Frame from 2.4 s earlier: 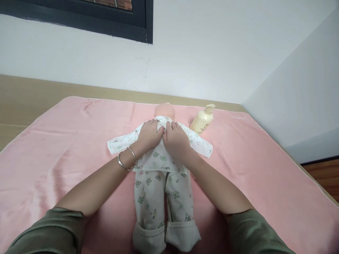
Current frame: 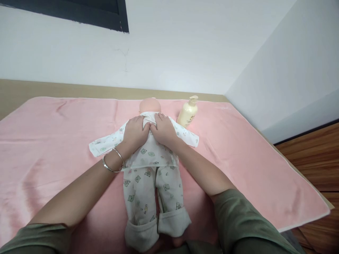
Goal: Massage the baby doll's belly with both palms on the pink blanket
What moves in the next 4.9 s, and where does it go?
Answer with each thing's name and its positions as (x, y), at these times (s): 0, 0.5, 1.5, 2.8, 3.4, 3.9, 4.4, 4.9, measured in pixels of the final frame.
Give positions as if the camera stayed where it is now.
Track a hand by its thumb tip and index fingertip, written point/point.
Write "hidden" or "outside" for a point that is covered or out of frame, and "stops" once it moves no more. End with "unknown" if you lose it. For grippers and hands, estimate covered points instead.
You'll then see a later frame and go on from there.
right hand: (152, 122)/(154, 116) (150, 126)/(152, 119) (152, 121)/(155, 114) (152, 121)/(154, 116) (152, 121)/(154, 114) (152, 120)/(153, 118) (151, 121)/(152, 120) (150, 124)/(154, 124)

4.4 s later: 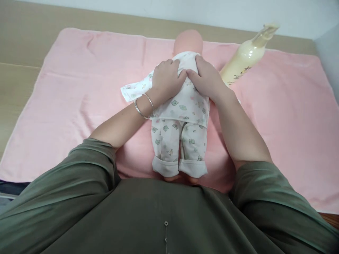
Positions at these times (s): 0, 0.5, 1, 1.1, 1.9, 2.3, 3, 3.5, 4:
right hand: (188, 67)/(188, 68) (187, 72)/(190, 73) (191, 73)/(192, 71) (188, 79)/(188, 71) (189, 71)/(186, 56) (183, 76)/(182, 62) (232, 38)/(235, 7) (284, 10)/outside (260, 23)/(249, 27)

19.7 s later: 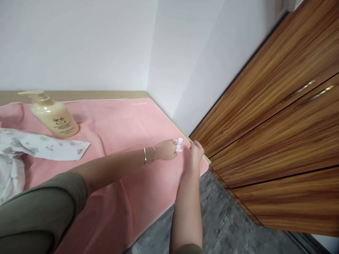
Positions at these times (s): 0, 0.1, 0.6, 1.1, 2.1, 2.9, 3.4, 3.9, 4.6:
crumpled white tissue: (179, 145) (178, 144) (178, 144) (178, 140) (186, 145) (193, 154) stops
left hand: (175, 150)/(175, 150) (177, 154)/(177, 150) (177, 153)/(178, 150) (177, 155)/(180, 148) (161, 164)/(163, 152) stops
right hand: (188, 143)/(190, 137) (192, 142)/(193, 137) (210, 138)/(190, 127) (177, 138)/(173, 136) (188, 147)/(187, 142) (190, 166)/(190, 157) (198, 166)/(192, 157) (201, 157)/(198, 156) (194, 162)/(194, 161)

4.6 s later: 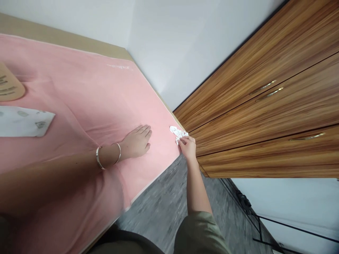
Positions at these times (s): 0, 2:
crumpled white tissue: (179, 134) (106, 218)
left hand: (148, 142)/(151, 130) (109, 210)/(122, 187)
right hand: (179, 139)/(178, 138) (129, 241)/(113, 252)

